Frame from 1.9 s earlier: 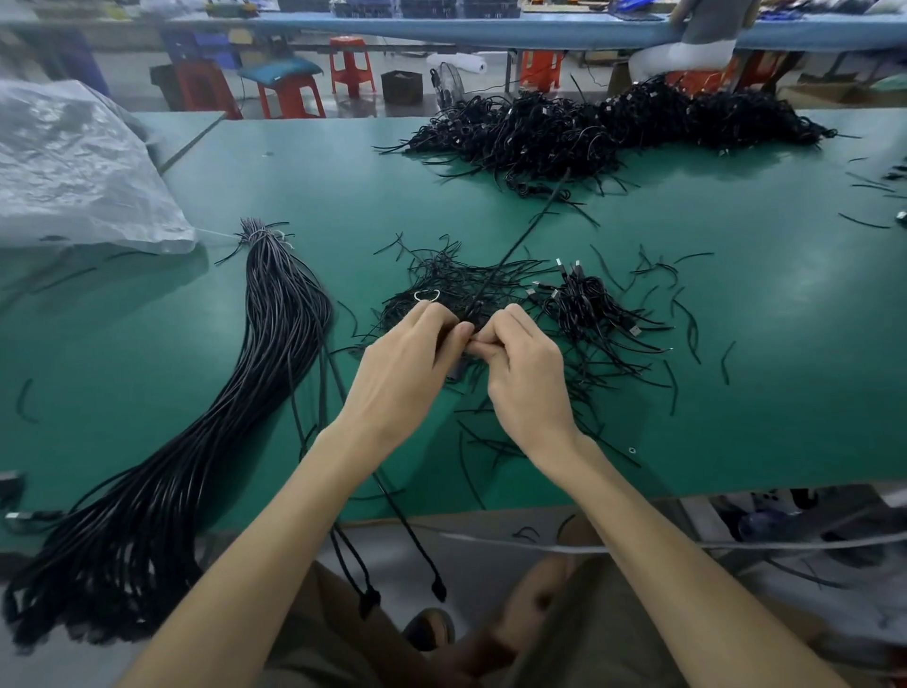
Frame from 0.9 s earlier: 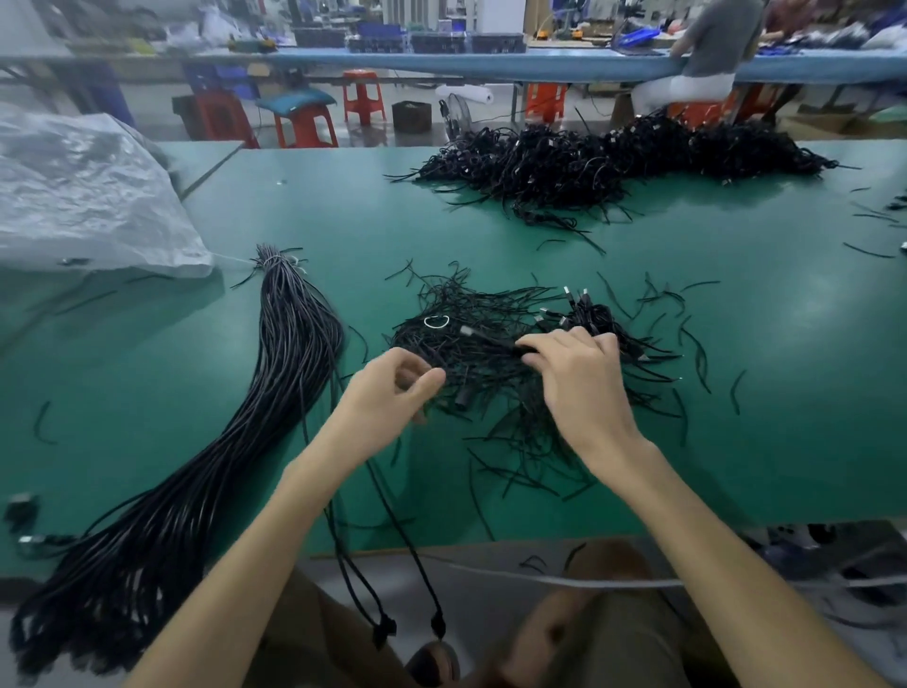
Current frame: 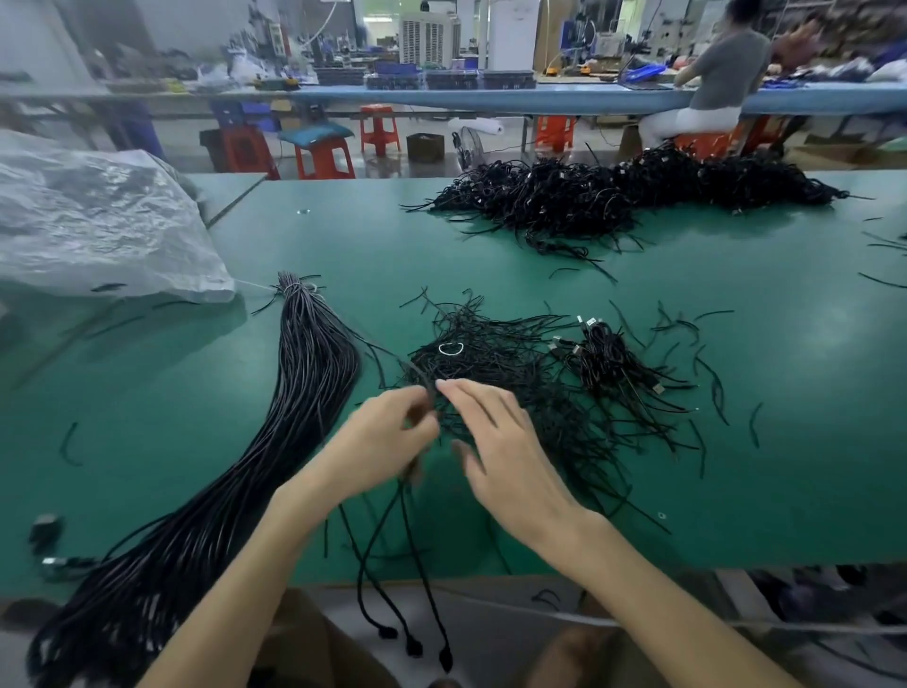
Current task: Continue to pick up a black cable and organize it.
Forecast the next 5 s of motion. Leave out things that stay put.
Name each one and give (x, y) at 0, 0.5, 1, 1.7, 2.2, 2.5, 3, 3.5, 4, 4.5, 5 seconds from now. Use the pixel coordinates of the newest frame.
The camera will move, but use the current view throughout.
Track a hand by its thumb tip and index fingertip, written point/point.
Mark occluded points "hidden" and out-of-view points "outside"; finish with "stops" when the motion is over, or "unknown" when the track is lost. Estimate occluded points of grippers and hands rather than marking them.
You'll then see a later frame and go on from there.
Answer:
black USB cable: (422, 411) (452, 368) (470, 385) (448, 424) (444, 449) (442, 469) (497, 464) (499, 413) (428, 452) (451, 406) (472, 399)
left hand: (434, 414)/(434, 429) (402, 356)/(427, 347) (341, 347)/(391, 342) (358, 343)/(385, 383) (408, 362)/(434, 382) (397, 375)/(436, 405) (496, 465)/(466, 529) (489, 425)/(514, 419) (383, 353)/(398, 406) (422, 367)/(479, 361) (465, 401)/(495, 411)
right hand: (461, 442)/(443, 376) (561, 407)/(529, 403) (567, 440)/(535, 434) (462, 449)/(457, 465) (453, 469)/(457, 512) (453, 483)/(457, 514) (477, 447)/(520, 496) (516, 370)/(534, 447) (498, 410)/(525, 476) (472, 410)/(497, 481) (516, 349)/(515, 421)

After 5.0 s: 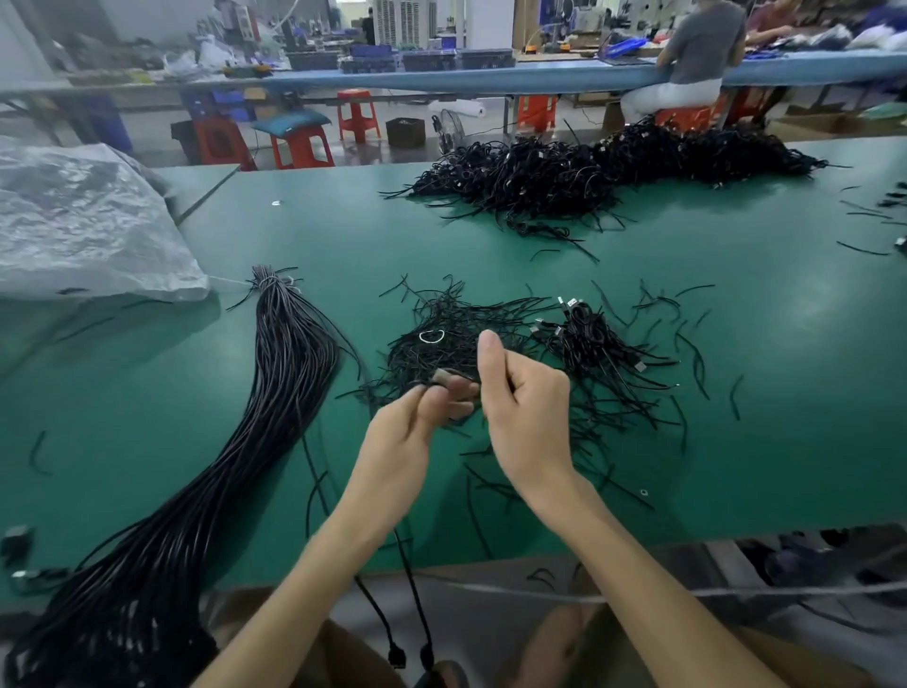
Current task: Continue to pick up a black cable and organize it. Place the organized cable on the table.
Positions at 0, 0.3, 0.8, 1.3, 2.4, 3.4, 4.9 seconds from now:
black USB cable: (442, 386) (437, 408) (444, 405) (402, 434) (462, 451) (458, 474) (415, 408)
left hand: (441, 387)/(472, 396) (412, 364)/(460, 361) (438, 374)/(491, 374) (377, 341)/(405, 380) (458, 454)/(452, 469) (453, 463)/(432, 494) (407, 396)/(409, 433)
right hand: (488, 333)/(490, 406) (497, 357)/(504, 433) (453, 386)/(465, 462) (457, 405)/(486, 472) (468, 474)/(450, 428) (484, 495)/(461, 476) (445, 398)/(445, 413)

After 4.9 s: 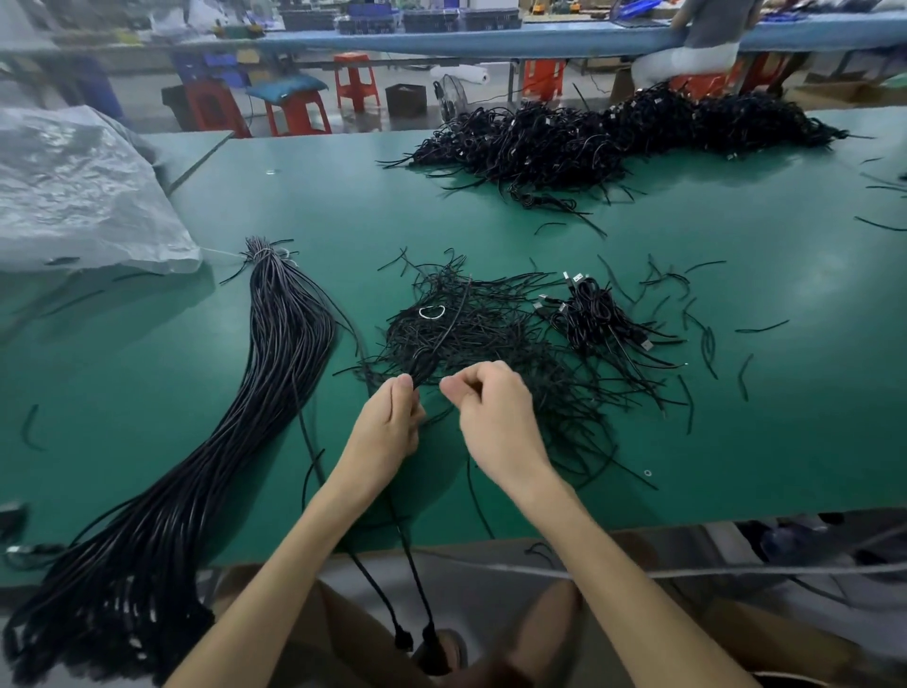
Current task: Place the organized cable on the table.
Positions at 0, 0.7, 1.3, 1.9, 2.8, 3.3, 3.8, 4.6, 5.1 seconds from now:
black USB cable: (415, 386) (419, 388) (428, 385) (434, 389) (434, 394) (444, 393) (481, 391) (473, 386) (434, 420)
black twist tie: (437, 387) (429, 404) (431, 405) (423, 402) (435, 405) (455, 379) (475, 398) (482, 389) (447, 414)
left hand: (407, 373)/(409, 411) (410, 374)/(414, 416) (417, 378)/(416, 418) (423, 382)/(429, 432) (422, 383)/(418, 432) (424, 383)/(447, 356) (463, 375)/(478, 367) (474, 394)/(493, 375) (449, 381)/(418, 441)
right hand: (446, 376)/(446, 392) (437, 401)/(442, 419) (438, 402)/(443, 419) (401, 416)/(405, 357) (445, 403)/(455, 416) (470, 389)/(464, 394) (477, 409)/(457, 401) (486, 410)/(481, 412) (488, 429)/(464, 422)

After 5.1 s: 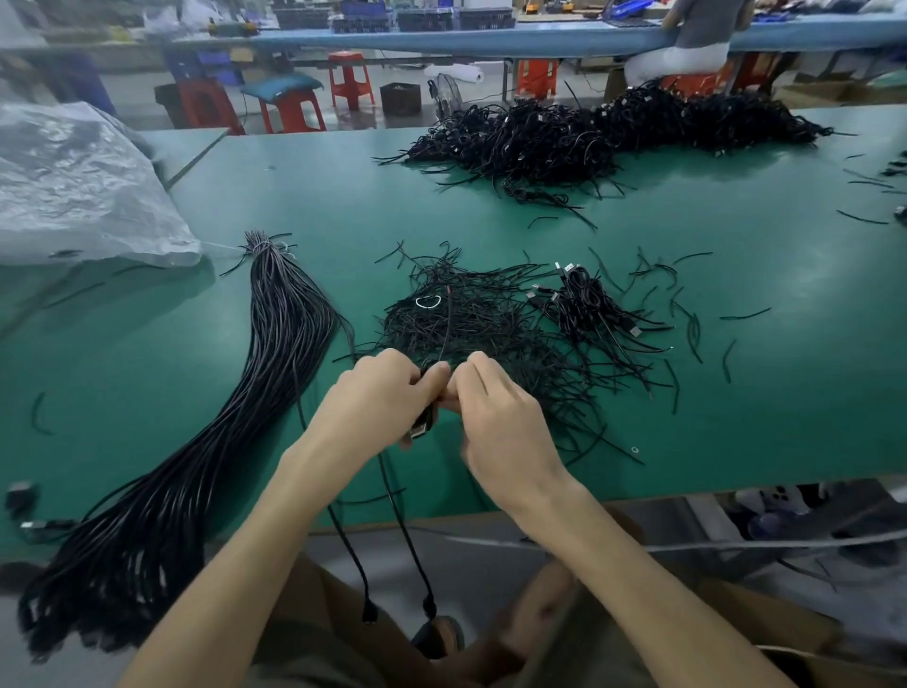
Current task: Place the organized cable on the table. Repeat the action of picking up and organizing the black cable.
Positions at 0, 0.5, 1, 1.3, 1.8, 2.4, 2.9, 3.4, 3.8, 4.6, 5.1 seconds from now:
black USB cable: (431, 397) (440, 389) (586, 280) (580, 294) hidden hidden hidden hidden hidden hidden hidden
black USB cable: (385, 477) (385, 477) (372, 426) (427, 402) (460, 327) (450, 353) (470, 391) (449, 354) (467, 406) (461, 377) (427, 395)
left hand: (446, 362)/(416, 420) (450, 383)/(446, 413) (399, 415)/(353, 431) (432, 410)/(408, 429) (411, 342)/(431, 342) (308, 307)/(342, 306) (353, 304)/(344, 345) (410, 328)/(454, 324) (440, 361)/(419, 418) (449, 375)/(466, 413) (396, 341)/(405, 349)
right hand: (483, 409)/(460, 401) (480, 410)/(445, 347) (579, 304)/(611, 258) (503, 362)/(502, 305) (530, 348)/(515, 351) (558, 405)/(536, 398) (560, 396)/(537, 397) (490, 367)/(480, 390) (519, 318)/(546, 385) (488, 322)/(508, 388) (412, 411)/(443, 450)

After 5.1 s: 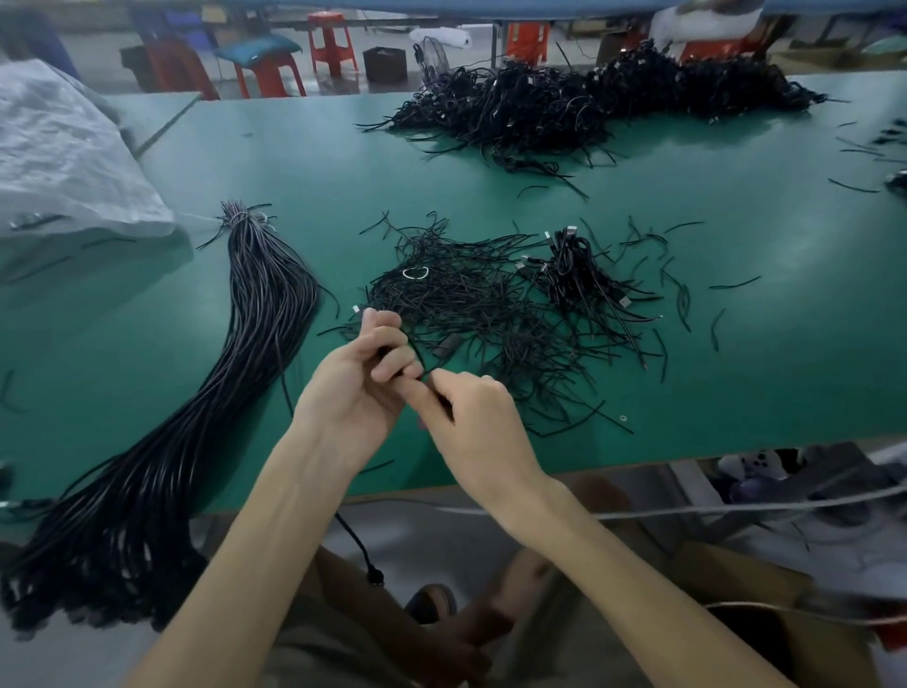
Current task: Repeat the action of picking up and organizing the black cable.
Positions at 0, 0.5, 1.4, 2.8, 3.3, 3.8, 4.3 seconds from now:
black USB cable: (411, 362) (408, 359) (449, 382) (415, 342) (408, 335) (407, 329) (410, 316)
black twist tie: hidden hidden hidden hidden (555, 327) (481, 314) (424, 354)
left hand: (380, 311)/(389, 318) (425, 367)/(448, 377) (461, 386)/(434, 409) (421, 341)/(406, 368) (410, 333)/(398, 366) (409, 332)/(397, 364) (402, 324)/(407, 358)
right hand: (397, 382)/(430, 421) (414, 402)/(398, 358) (485, 381)/(461, 382) (542, 328)/(545, 329) (561, 317)/(562, 320) (484, 304)/(487, 318) (431, 343)/(434, 357)

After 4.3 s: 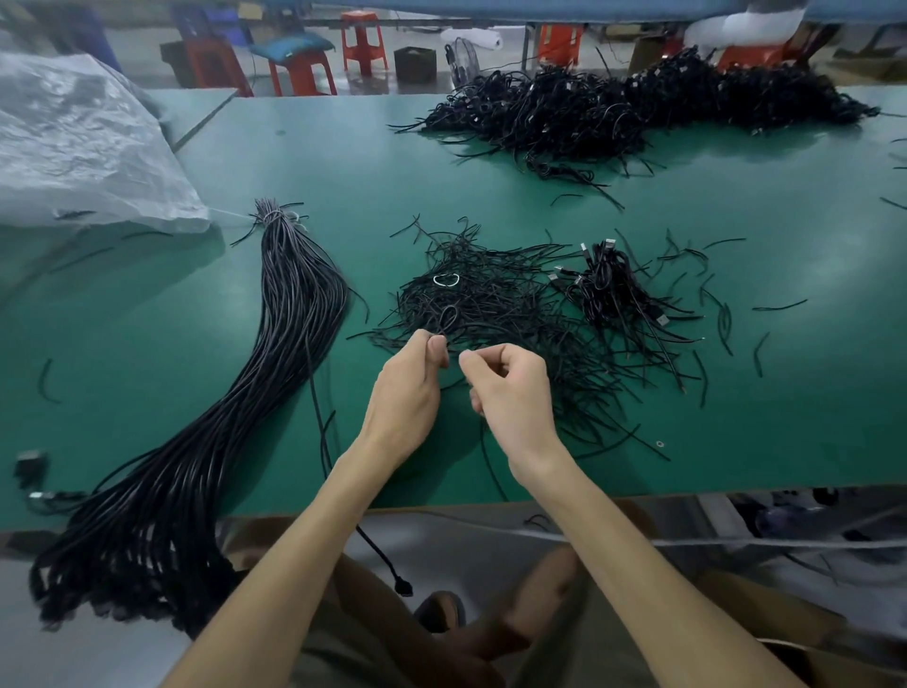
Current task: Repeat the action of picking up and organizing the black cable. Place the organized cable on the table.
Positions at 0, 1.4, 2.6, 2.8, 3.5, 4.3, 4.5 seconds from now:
black USB cable: (444, 326) (455, 360) (445, 376) (447, 360) (453, 338) (454, 345) (470, 332)
black twist tie: (456, 366) (445, 369) (459, 369) (476, 363) (463, 362) (476, 339) (489, 340)
left hand: (436, 334)/(438, 369) (438, 331)/(415, 387) (465, 391)/(490, 342) (451, 377)/(493, 366) (467, 335)/(436, 352) (488, 296)/(451, 360) (450, 301)/(459, 310)
right hand: (465, 356)/(467, 370) (448, 379)/(468, 375) (453, 374)/(458, 393) (455, 371)/(460, 380) (457, 357)/(462, 388) (497, 319)/(503, 339) (513, 337)/(512, 348)

